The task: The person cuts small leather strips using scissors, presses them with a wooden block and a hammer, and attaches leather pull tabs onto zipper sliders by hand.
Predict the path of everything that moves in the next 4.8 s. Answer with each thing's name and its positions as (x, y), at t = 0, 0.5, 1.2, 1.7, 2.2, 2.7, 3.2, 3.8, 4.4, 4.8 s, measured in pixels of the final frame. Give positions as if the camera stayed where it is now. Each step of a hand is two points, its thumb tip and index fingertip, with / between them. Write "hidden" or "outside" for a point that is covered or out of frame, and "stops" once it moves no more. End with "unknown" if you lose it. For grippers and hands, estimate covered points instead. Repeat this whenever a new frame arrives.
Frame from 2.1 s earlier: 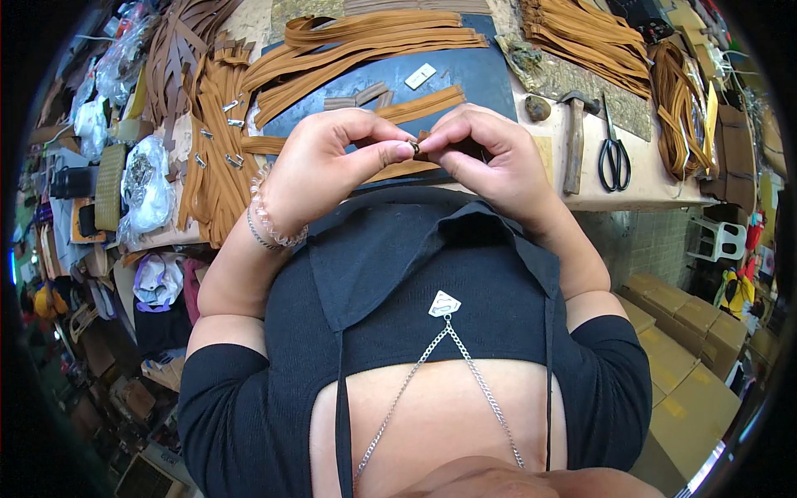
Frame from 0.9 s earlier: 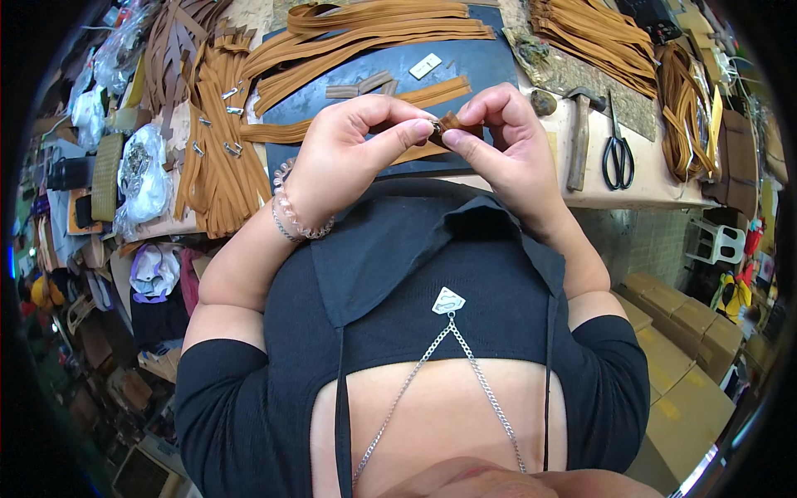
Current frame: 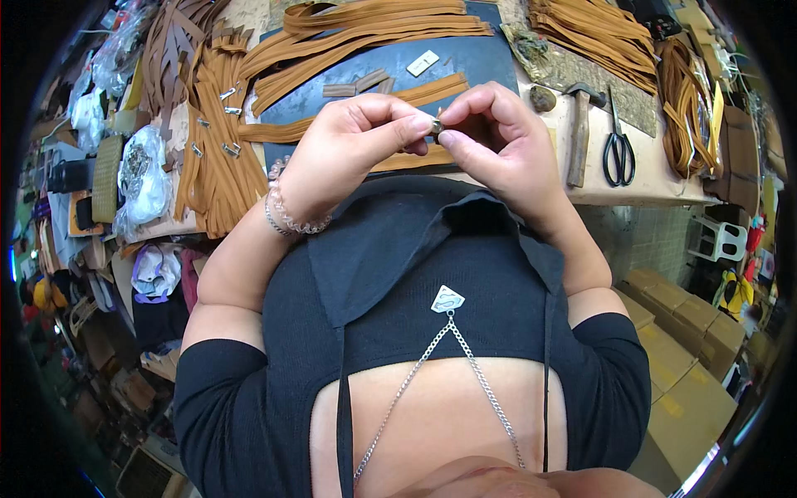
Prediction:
tan zipper tape: (421, 158) (431, 163) (438, 160) (443, 160) (443, 152) (441, 146) (442, 158) (444, 153) (447, 149) (441, 166)
metal zipper slider with pull tab: (436, 127) (447, 116) (454, 113) (451, 112) (449, 114) (451, 119) (449, 114) (458, 116) stops
left hand: (421, 124)/(429, 128) (434, 109)/(440, 126) (436, 104)/(446, 124) (433, 104)/(439, 123) (432, 115)/(440, 123) (436, 113)/(441, 130) (430, 107)/(432, 128) (442, 107)/(443, 126) (447, 109)/(449, 128) (446, 114)/(451, 130)
right hand: (444, 138)/(450, 120) (452, 124)/(452, 103) (456, 121)/(458, 102) (459, 123)/(448, 104) (463, 123)/(462, 83) (458, 132)/(456, 113) (459, 128)/(456, 106) (465, 127)/(466, 108) (469, 127)/(469, 108) (458, 132)/(458, 107)

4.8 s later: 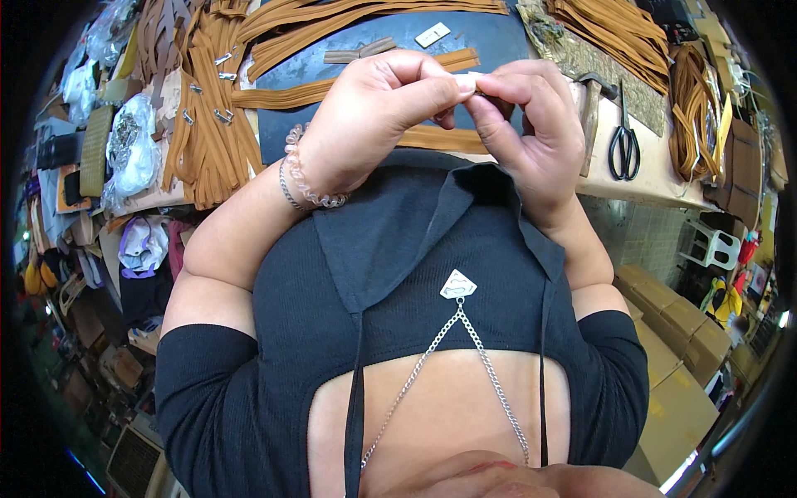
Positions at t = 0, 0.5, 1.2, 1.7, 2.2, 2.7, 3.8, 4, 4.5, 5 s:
tan zipper tape: (451, 139) (455, 119) (485, 100) (481, 94) (491, 99) (487, 103) (445, 112) (449, 113) (410, 103) (431, 111)
metal zipper slider with pull tab: (477, 91) (471, 87) (469, 103) (474, 106) (472, 102) (472, 107) (487, 126) (478, 128) (465, 124) (475, 151)
left hand: (461, 84)/(464, 102) (454, 86)/(463, 86) (454, 113)/(451, 104) (451, 119)/(448, 97) (455, 114)/(454, 101) (453, 118)/(452, 110) (430, 121)/(388, 98) (448, 136)/(413, 110) (443, 121)/(445, 105) (431, 134)/(450, 60)
right hand: (471, 104)/(474, 78) (481, 101)/(490, 53) (477, 122)/(505, 103) (489, 116)/(501, 123) (475, 130)/(513, 96) (476, 128)/(518, 116) (489, 128)/(509, 98) (482, 135)/(501, 102) (479, 136)/(473, 108) (484, 160)/(497, 145)

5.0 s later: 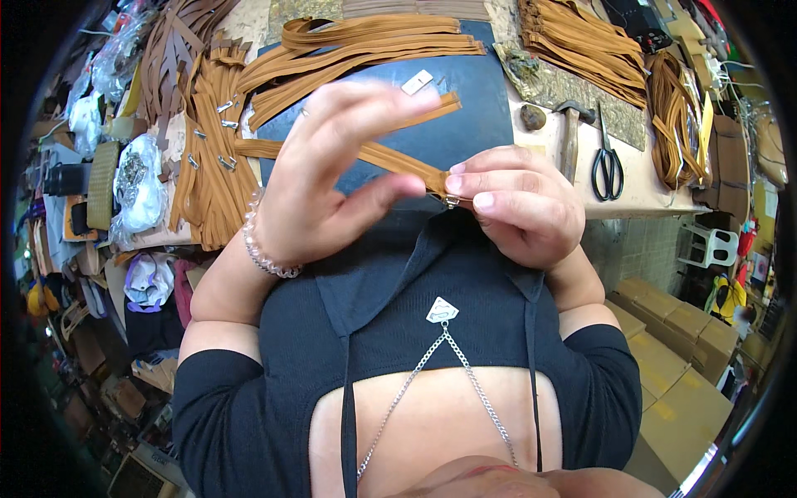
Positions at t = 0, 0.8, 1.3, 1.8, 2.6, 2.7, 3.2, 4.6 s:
tan zipper tape: (411, 168) (427, 177) (431, 175) (423, 179) (424, 182) (428, 182) (441, 180) (416, 184)
metal zipper slider with pull tab: (451, 200) (443, 225) (441, 210) (431, 168) (419, 163) (418, 166) (431, 156) (424, 186)
left hand: (413, 188)/(424, 122) (414, 240)/(421, 232) (414, 211)/(434, 199) (402, 168)/(420, 153) (378, 153)/(410, 143) (379, 160)/(411, 143) (406, 158)/(426, 131) (387, 178)/(417, 169)
right hand: (461, 206)/(468, 195) (457, 234)/(467, 222) (451, 213)/(448, 196) (449, 174)/(443, 161) (437, 161)/(434, 148) (432, 161)/(431, 149) (439, 157)/(441, 145) (441, 184)/(439, 173)

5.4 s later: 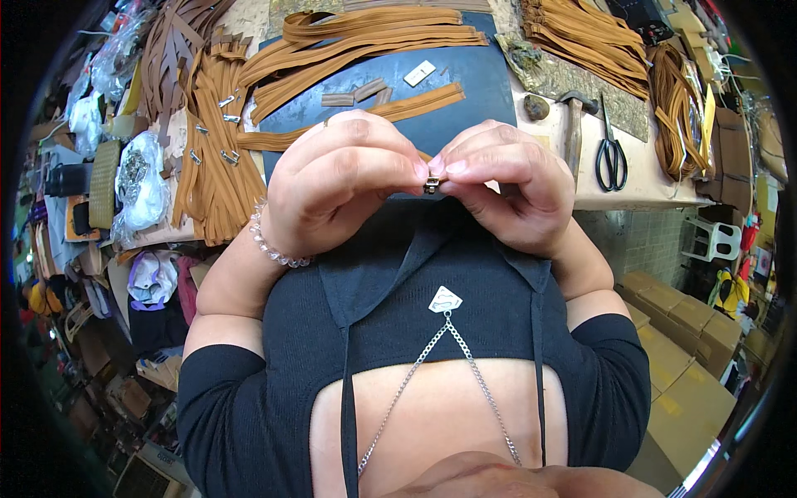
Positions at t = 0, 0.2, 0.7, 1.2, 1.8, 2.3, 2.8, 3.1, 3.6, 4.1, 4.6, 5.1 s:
tan zipper tape: (425, 158) (424, 160) (428, 172) (416, 171) (426, 166) (429, 153) (427, 160) (429, 149) (423, 154) (429, 152) (442, 141) (434, 145)
metal zipper slider with pull tab: (431, 184) (428, 195) (422, 193) (430, 182) (426, 197) (431, 184) (431, 187) (429, 174) (423, 176) (414, 162) (431, 157) (440, 158)
left hand: (407, 182)/(419, 166) (405, 186)/(417, 181) (392, 177)/(420, 168) (405, 153)/(423, 124) (415, 194)/(413, 184) (411, 185)/(413, 167) (414, 199)/(417, 171) (413, 187)/(407, 164) (406, 167)/(410, 149) (394, 143)/(381, 141) (412, 169)/(419, 148) (424, 176)/(418, 169)
right hand: (445, 186)/(445, 172) (448, 194)/(440, 182) (453, 179)/(439, 176) (448, 171)/(441, 168) (449, 190)/(435, 184) (445, 185)/(459, 167) (443, 192)/(474, 168) (415, 220)/(445, 169) (430, 189)/(440, 177) (431, 182)/(443, 174) (429, 178)/(449, 164) (431, 191)/(445, 170)

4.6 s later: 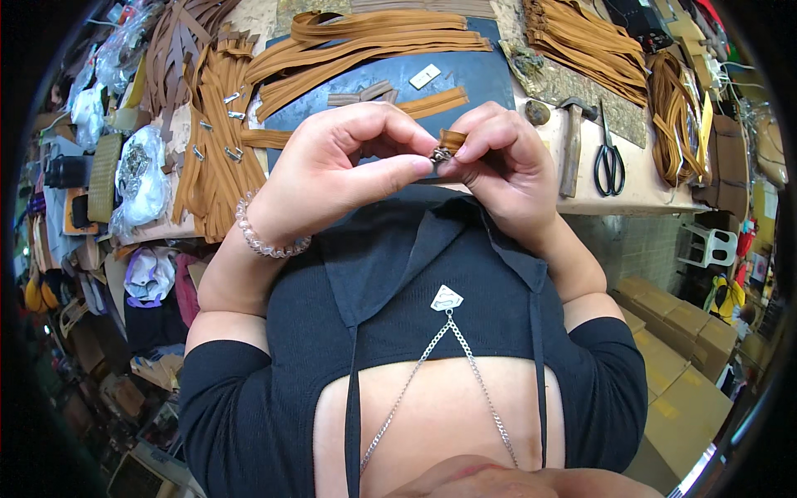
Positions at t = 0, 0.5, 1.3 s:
tan zipper tape: (451, 141) (443, 145) (405, 137)
left hand: (421, 167)/(428, 147) (433, 174)/(427, 167) (425, 142)/(425, 126)
right hand: (436, 177)/(457, 163) (438, 189)/(453, 169) (432, 159)/(442, 149)

